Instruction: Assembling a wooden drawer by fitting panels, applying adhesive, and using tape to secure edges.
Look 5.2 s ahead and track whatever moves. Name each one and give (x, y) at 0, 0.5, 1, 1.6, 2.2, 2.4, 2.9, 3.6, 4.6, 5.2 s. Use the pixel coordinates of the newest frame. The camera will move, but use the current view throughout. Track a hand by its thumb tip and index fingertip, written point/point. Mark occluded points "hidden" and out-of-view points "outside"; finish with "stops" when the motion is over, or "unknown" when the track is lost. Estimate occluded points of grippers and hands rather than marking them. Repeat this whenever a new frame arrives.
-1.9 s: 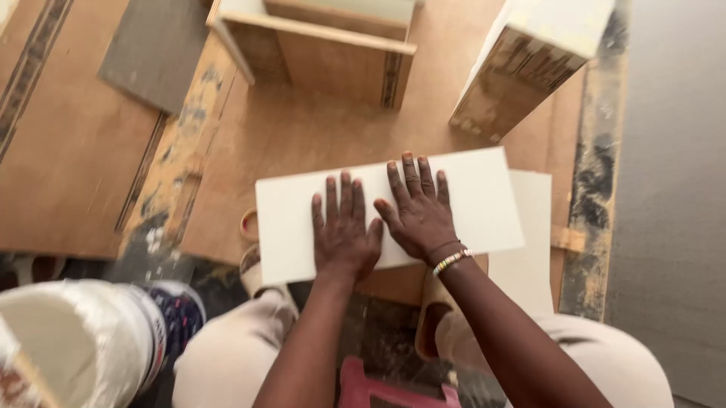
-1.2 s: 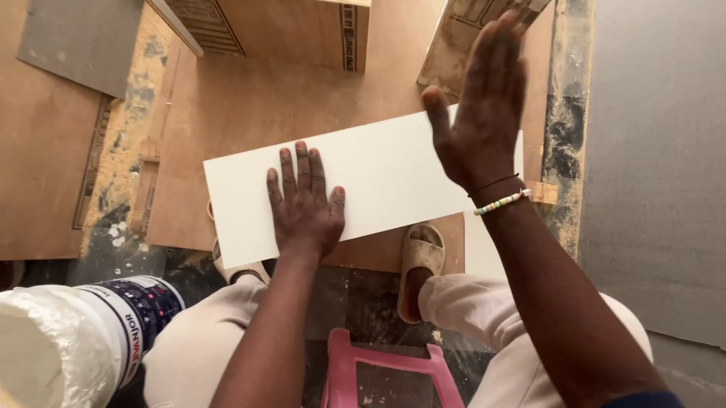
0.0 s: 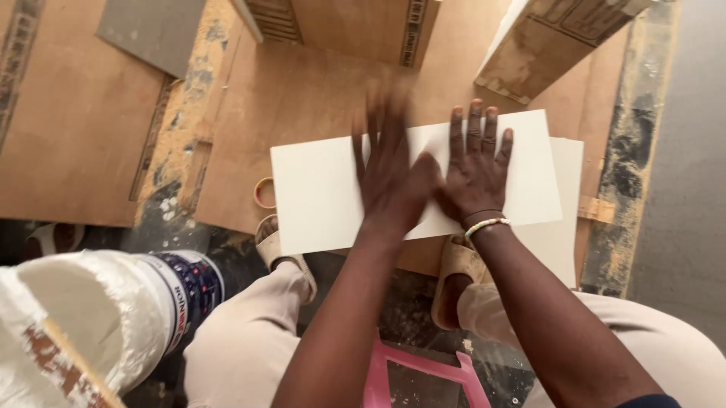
wooden drawer with white laminate panel: (415, 181) (416, 183) (407, 179) (402, 182) (408, 197) (417, 210) (423, 218) (426, 213) (428, 218) (427, 187)
left hand: (433, 149)/(397, 86) (382, 115)/(321, 55) (343, 150)/(286, 109) (341, 174)/(298, 136) (309, 195)/(268, 180) (293, 226)/(276, 221) (308, 268)/(289, 236) (304, 253)/(293, 236) (311, 260)/(274, 228) (296, 229)/(296, 221)
right hand: (426, 157)/(462, 107) (423, 158)/(462, 112) (417, 152)/(457, 105) (428, 124)/(494, 60) (522, 175)/(557, 158) (545, 206)/(561, 186) (545, 241)/(551, 206) (548, 228)/(556, 206) (560, 232)/(583, 177) (551, 147)/(558, 134)

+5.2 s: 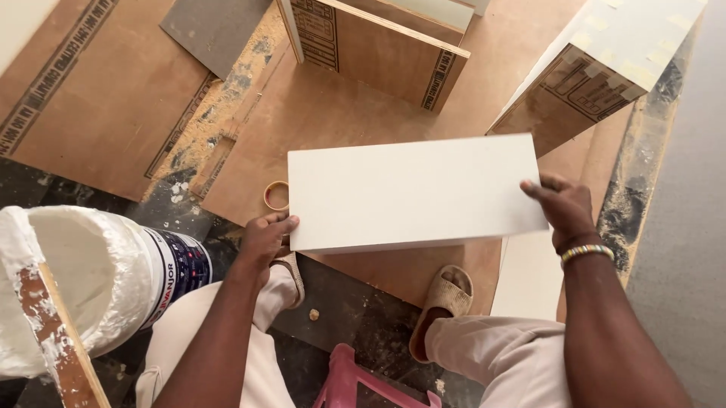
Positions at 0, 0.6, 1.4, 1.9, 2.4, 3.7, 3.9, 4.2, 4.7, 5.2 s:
wooden drawer with white laminate panel: (415, 195) (426, 194) (455, 164) hidden hidden (449, 215) (449, 215) (439, 185) (444, 194) (438, 192)
roll of masking tape: (278, 196) (278, 196) (278, 196) (278, 196) (278, 210) outside outside (324, 366) (346, 351) (350, 336)
left hand: (296, 219)/(297, 215) (323, 238)/(329, 247) (304, 226)/(316, 226) (298, 238)/(293, 229) (306, 241)/(299, 222) (398, 371)/(388, 359) (392, 296)/(380, 290) (389, 264)/(379, 258) (391, 276)/(385, 253) (387, 266)/(399, 241)
right hand: (523, 185)/(531, 177) (466, 205)/(504, 192) (499, 192)/(513, 170) unknown

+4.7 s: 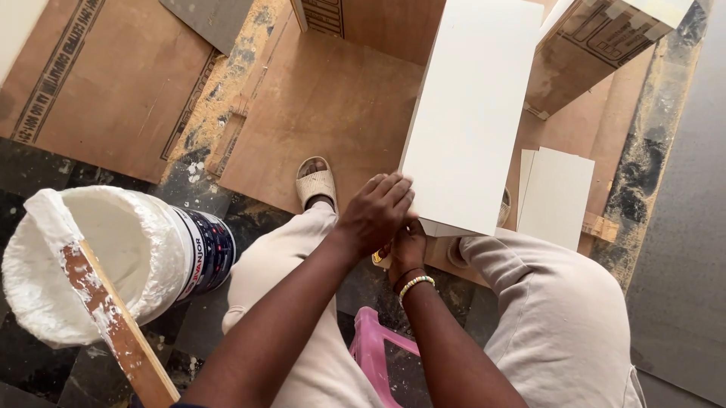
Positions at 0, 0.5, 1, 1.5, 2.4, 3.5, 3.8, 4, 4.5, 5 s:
wooden drawer with white laminate panel: (468, 118) (462, 117) (483, 111) (511, 118) (499, 127) (510, 149) (501, 144) (501, 144) (504, 137) (510, 134)
roll of masking tape: (383, 255) (386, 236) (471, 302) outside (676, 344) outside outside outside (581, 394) (555, 326)
left hand: (415, 211)/(408, 190) (410, 202)/(422, 176) (416, 201)/(436, 174) (422, 197)/(414, 188) (427, 197)/(421, 206) (466, 252)/(460, 237) (467, 290)/(455, 278) (462, 264)/(446, 260) (477, 237)/(463, 226) (477, 242)/(483, 207)
right hand: (399, 217)/(391, 220) (396, 220)/(396, 210) (432, 272)/(440, 271) (502, 225)/(513, 218) (504, 239)/(519, 225) (481, 313)/(518, 273) (462, 310)/(496, 263) (457, 292)/(468, 265) (456, 258)/(455, 259) (455, 246)/(446, 242)

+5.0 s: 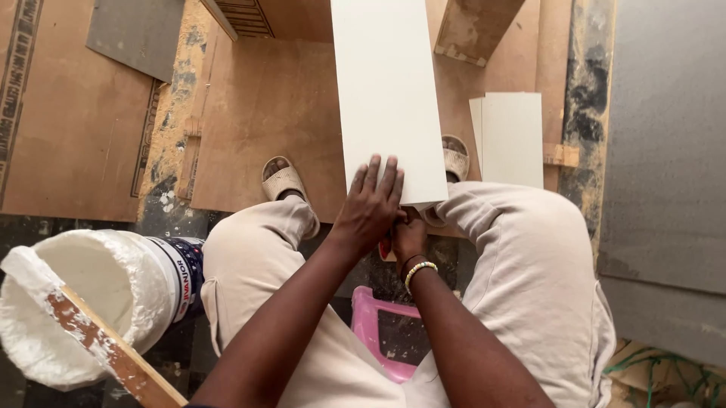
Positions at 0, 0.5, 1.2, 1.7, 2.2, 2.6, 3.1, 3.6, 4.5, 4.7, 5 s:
wooden drawer with white laminate panel: (387, 96) (384, 99) (399, 92) (406, 96) (401, 101) (402, 100) (404, 99) (395, 97) (396, 106) stops
roll of masking tape: (388, 246) (406, 246) (440, 245) (437, 241) (435, 238) (433, 238) (429, 236) (424, 234) (415, 248) (411, 250) (415, 245)
left hand: (403, 204)/(399, 170) (404, 199)/(406, 169) (442, 219)/(429, 212) (451, 185)/(439, 187) (430, 177)/(416, 162) (454, 210)/(445, 182) (453, 209)/(453, 179) (428, 205)/(420, 187) (427, 193)/(404, 171) (421, 193)/(406, 173) (437, 216)/(429, 172)
right hand: (395, 214)/(387, 212) (395, 229)/(400, 220) (441, 231)/(477, 195) (446, 214)/(451, 206) (440, 208)/(439, 211) (441, 207)/(436, 211) (430, 244)/(438, 232) (422, 234)/(461, 204) (421, 219)/(420, 221) (418, 220)/(413, 225) (419, 220)/(415, 218)

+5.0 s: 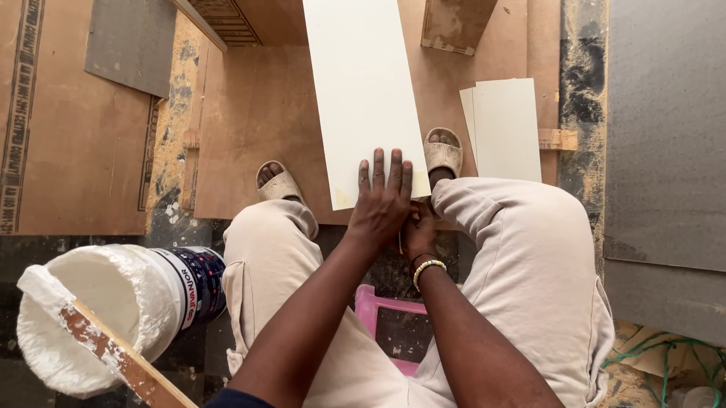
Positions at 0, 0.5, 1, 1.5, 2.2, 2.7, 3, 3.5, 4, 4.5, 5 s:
wooden drawer with white laminate panel: (364, 97) (367, 100) (364, 109) (348, 105) (332, 121) (294, 138) (280, 137) (293, 130) (317, 133) (317, 151) (305, 137)
roll of masking tape: (404, 236) (423, 234) (447, 232) (429, 172) (403, 199) (405, 124) (389, 34) (414, 89) (424, 222) (385, 284) (376, 299)
left hand: (419, 204)/(406, 160) (412, 192)/(413, 166) (355, 198)/(322, 173) (343, 205)/(333, 206) (308, 209)/(308, 213) (236, 209)/(239, 204) (205, 198)/(212, 197) (200, 152)/(206, 159) (238, 76)/(217, 72) (276, 61)/(243, 19) (368, 283)/(362, 254)
right hand: (407, 210)/(402, 209) (397, 222)/(394, 222) (434, 231)/(458, 212) (401, 185)/(416, 162) (383, 203)/(394, 206) (385, 146)/(388, 131) (357, 54)/(371, 31) (392, 87)/(404, 79) (409, 200)/(424, 192) (372, 259)/(388, 250) (370, 310)/(387, 239)

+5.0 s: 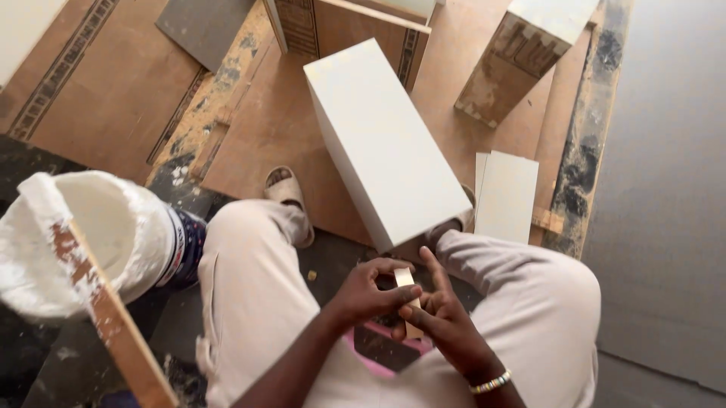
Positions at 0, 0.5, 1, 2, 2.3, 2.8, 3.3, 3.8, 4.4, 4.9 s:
wooden drawer with white laminate panel: (383, 147) (383, 147) (377, 151) (379, 161) stops
roll of masking tape: (408, 303) (481, 233) (479, 231) (465, 236) (470, 233) (461, 234) (447, 266) (404, 294) (386, 294) (382, 291)
left hand: (410, 284)/(402, 261) (381, 254)/(368, 242) (384, 251)/(364, 228) (370, 260)/(364, 232) (362, 260)/(359, 233) (366, 259)/(358, 238) (371, 244)/(364, 245) (393, 268)/(391, 264) (388, 237)/(378, 237) (387, 238)/(360, 210)
right hand: (406, 308)/(428, 255) (464, 233)/(463, 221) (448, 233)/(460, 214) (453, 246)/(460, 216) (454, 234)/(464, 218) (444, 230)/(451, 221) (443, 261)/(449, 242) (396, 305)/(410, 274) (387, 264)/(385, 265) (381, 260)/(379, 269)

